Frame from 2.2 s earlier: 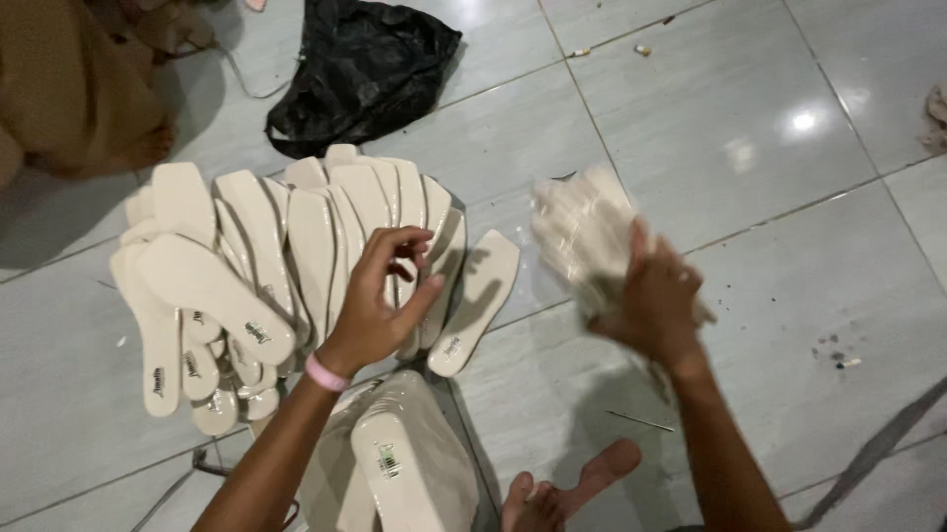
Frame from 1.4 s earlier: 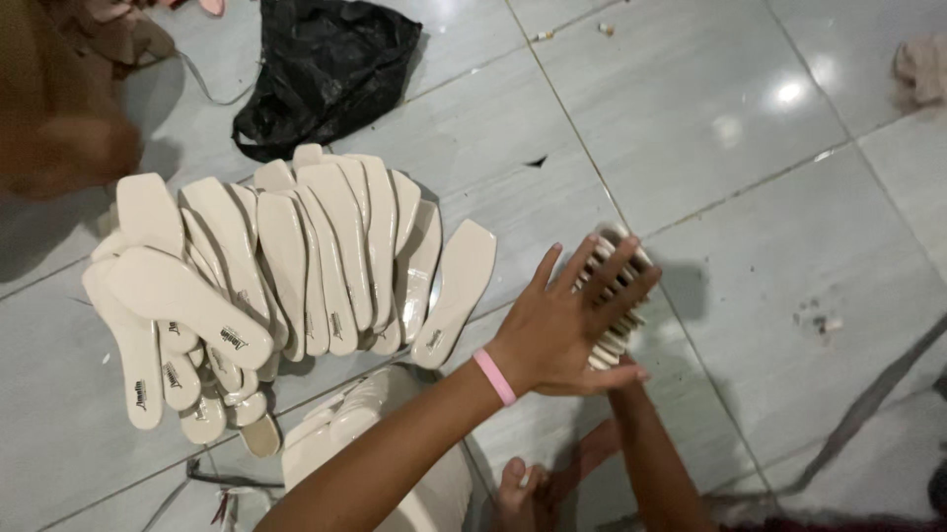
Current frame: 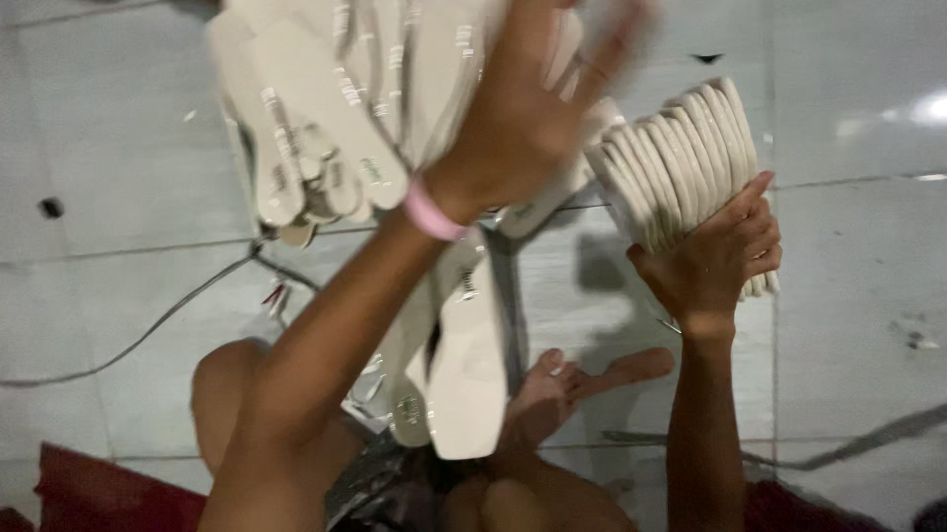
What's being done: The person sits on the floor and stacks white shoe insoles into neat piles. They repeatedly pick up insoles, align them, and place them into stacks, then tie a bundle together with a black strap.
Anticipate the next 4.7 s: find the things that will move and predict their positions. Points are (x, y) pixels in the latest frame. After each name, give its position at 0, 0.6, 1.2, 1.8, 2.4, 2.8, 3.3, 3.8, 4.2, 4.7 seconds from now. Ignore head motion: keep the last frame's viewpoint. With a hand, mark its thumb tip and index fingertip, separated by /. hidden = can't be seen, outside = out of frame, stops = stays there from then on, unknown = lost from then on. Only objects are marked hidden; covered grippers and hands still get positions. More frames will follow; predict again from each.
bunch of white insoles: (688, 185) (713, 243) (309, 425) (371, 376) (334, 386) (337, 388) (338, 383) (560, 341) (486, 358) (471, 364)
left hand: (620, 96)/(644, 1) (344, 452)/(332, 289) (279, 438)/(307, 349) (330, 384)/(335, 334) (277, 403)/(309, 336) (242, 407)/(311, 342) (209, 406)/(289, 353) (290, 392)/(306, 338) (349, 407)/(317, 333) (370, 391)/(326, 321)
right hand: (612, 252)/(740, 196) (665, 353)/(697, 269) (460, 378)/(478, 310) (437, 384)/(458, 329) (446, 378)/(478, 314) (359, 378)/(273, 376) (319, 387)/(293, 380) (479, 367)/(532, 304) (476, 358)/(507, 316) (463, 375)/(486, 324)

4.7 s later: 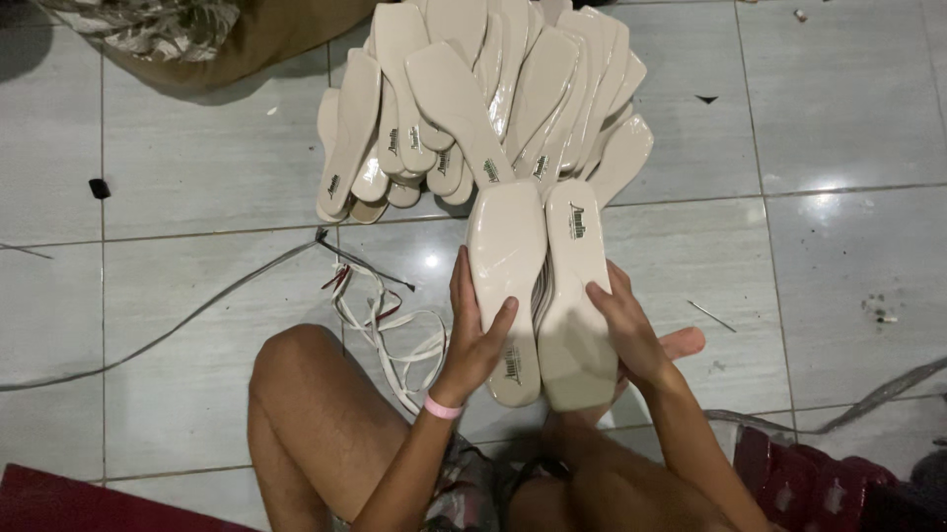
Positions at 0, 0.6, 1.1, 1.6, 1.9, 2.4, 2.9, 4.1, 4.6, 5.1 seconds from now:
bunch of white insoles: (576, 296) (606, 257) stops
single white insole: (457, 109) (457, 109) (457, 109) (457, 109) (457, 109) (457, 109) (457, 109) (457, 109) (517, 91) (501, 78)
left hand: (515, 302)/(464, 250) (541, 268)/(522, 205) (533, 273)/(520, 213) (377, 265)/(353, 230) (323, 299)/(310, 284) (364, 317)/(358, 286) (426, 285)/(438, 271) (393, 330)/(395, 318) (526, 125)/(459, 122) (538, 91)/(461, 34)
right hand: (594, 286)/(590, 260) (568, 326)/(591, 269) (551, 319)/(562, 255) (722, 338)/(707, 285) (625, 365)/(605, 354) (559, 395)/(553, 389) (555, 279)/(547, 277) (590, 371)/(587, 369) (610, 381)/(608, 384) (637, 334)/(642, 332)

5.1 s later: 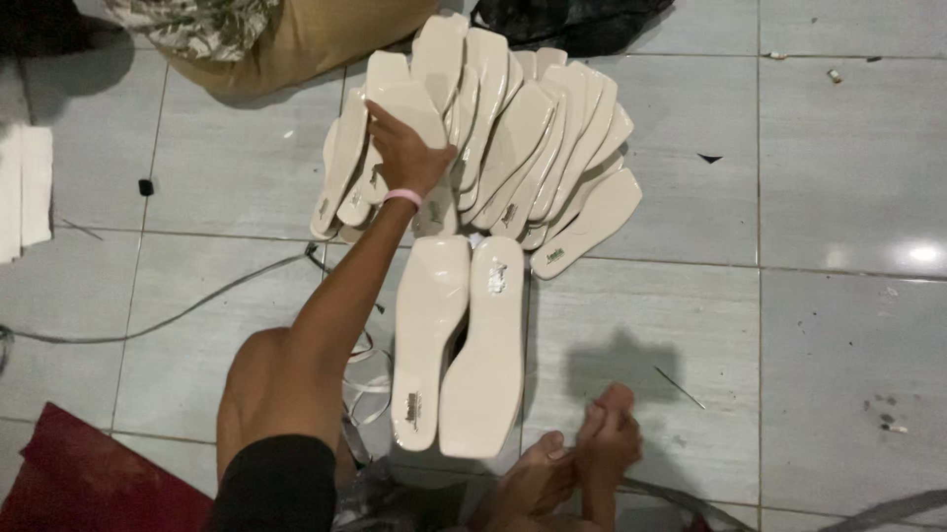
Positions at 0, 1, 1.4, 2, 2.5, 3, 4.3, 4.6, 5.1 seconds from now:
bunch of white insoles: (550, 160) (550, 160) (526, 140) (556, 146) (581, 159) (703, 208) (710, 260) (725, 262) (694, 268)
single white insole: (417, 140) (525, 185) stops
left hand: (456, 151)/(362, 104) (435, 125)/(379, 104) (455, 145)/(385, 97) (434, 127)/(397, 105) (426, 127)/(393, 99) (231, 218)/(202, 175) (752, 263)/(774, 169) (764, 317)/(784, 241) (695, 92)/(698, 101)
right hand: (592, 410)/(602, 407) (512, 180)/(554, 156) (472, 170)/(526, 146) (528, 153)/(596, 155) (558, 171)/(579, 169) (685, 237)/(699, 210) (653, 304)/(724, 264) (638, 311)/(707, 275) (659, 299)/(730, 256)

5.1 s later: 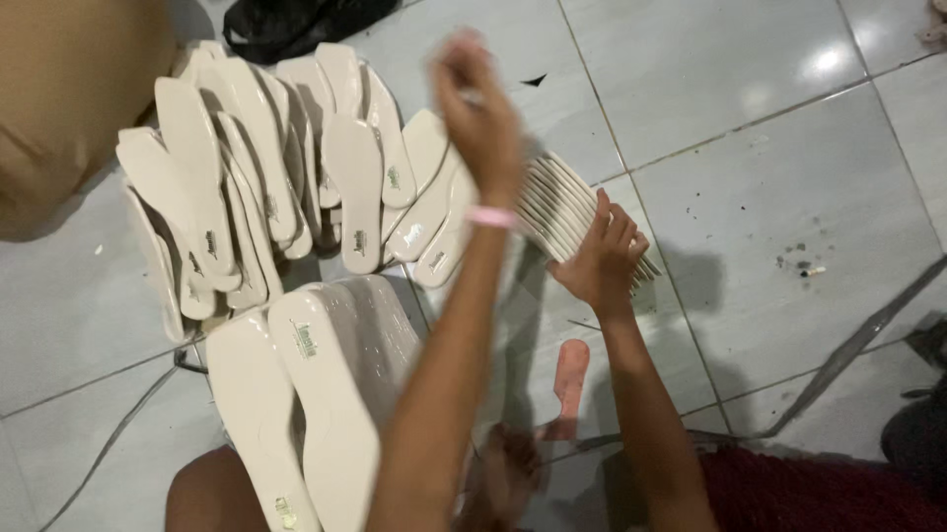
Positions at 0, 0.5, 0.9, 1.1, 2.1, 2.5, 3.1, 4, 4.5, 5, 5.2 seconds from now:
bunch of white insoles: (574, 222) (589, 231) (518, 265) (522, 285) (532, 331) (499, 363) (493, 354) stops
bunch of white insoles: (229, 177) (229, 177) (229, 177) (229, 177) (229, 177) (229, 177) (174, 199) (243, 150) (779, 160) (634, 234) (630, 216)
left hand: (468, 49)/(485, 52) (560, 417)/(561, 404) (499, 353)/(450, 333) (476, 315)/(422, 312) (452, 338)/(404, 324) outside/(388, 500) (137, 255)/(107, 240) (204, 187)/(180, 142) (522, 65)/outside (622, 245)/(600, 159) (618, 210)/(552, 138)
right hand: (552, 263)/(603, 199) (566, 287)/(642, 230) (505, 309)/(560, 245) (507, 306)/(524, 273) (517, 357)/(539, 322) (482, 348)/(513, 308) (207, 230)/(292, 155) (289, 178)/(303, 160) (731, 253)/(852, 176) (600, 302)/(674, 220) (607, 293)/(664, 228)

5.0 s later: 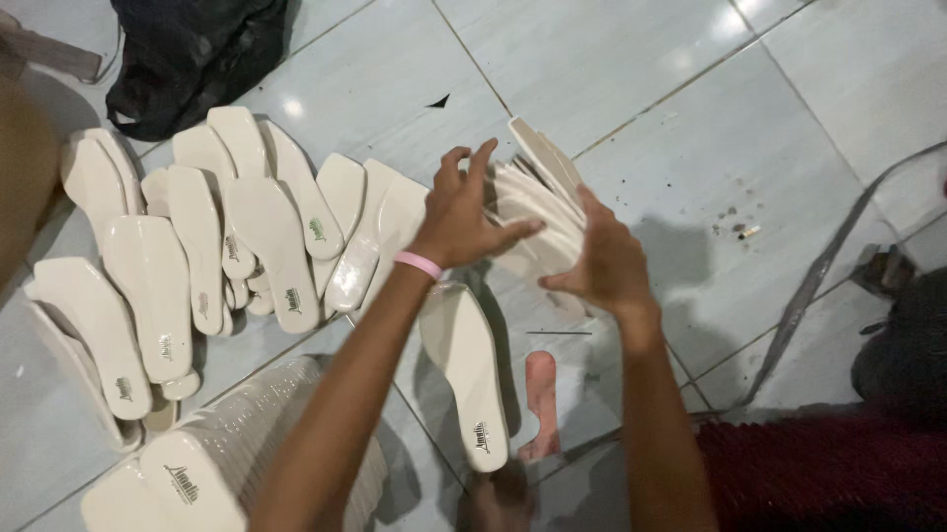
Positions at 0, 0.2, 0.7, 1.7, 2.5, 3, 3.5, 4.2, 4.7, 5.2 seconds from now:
bunch of white insoles: (545, 214) (534, 204) (539, 206) (589, 223) (590, 204) (594, 206) (595, 186) (584, 195) (583, 212) (626, 224)
left hand: (539, 227)/(492, 146) (527, 192)/(437, 140) (562, 204)/(467, 195) (555, 217)/(546, 185) (529, 195)/(498, 172) (528, 197)/(519, 170) (573, 165)/(526, 156) (574, 193)/(516, 172) (569, 206)/(511, 200) (595, 297)/(518, 241)
right hand: (542, 288)/(587, 184) (546, 276)/(581, 194) (576, 216)/(594, 173) (624, 198)/(674, 149) (627, 198)/(675, 174) (680, 191)/(698, 169) (595, 187)/(709, 150) (587, 179)/(636, 167) (571, 241)/(638, 198) (579, 282)/(635, 225)

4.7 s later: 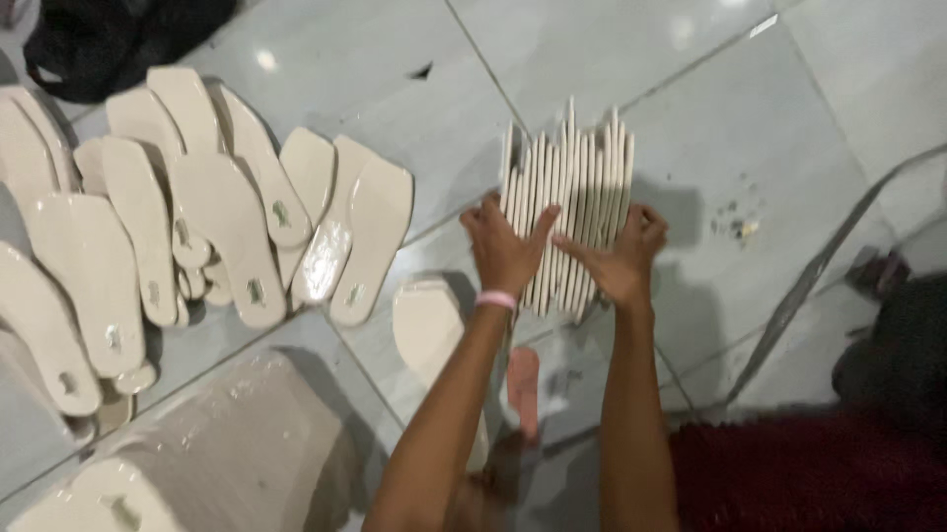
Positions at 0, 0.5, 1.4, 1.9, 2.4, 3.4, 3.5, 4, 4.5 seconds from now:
bunch of white insoles: (436, 362) (436, 362) (436, 362) (436, 362) (436, 362) (436, 362) (436, 362) (436, 362) (389, 326)
bunch of white insoles: (565, 210) (609, 229) (566, 232) (621, 190) outside outside outside outside outside
left hand: (559, 209)/(497, 195) (580, 304)/(510, 246) (543, 238)/(499, 218) (549, 285)/(541, 239) outside outside outside outside unknown
right hand: (555, 241)/(623, 204) (560, 284)/(618, 231) (551, 243)/(627, 207) (611, 270)/(692, 204) outside/(585, 507) outside outside outside (424, 342)/(453, 306)

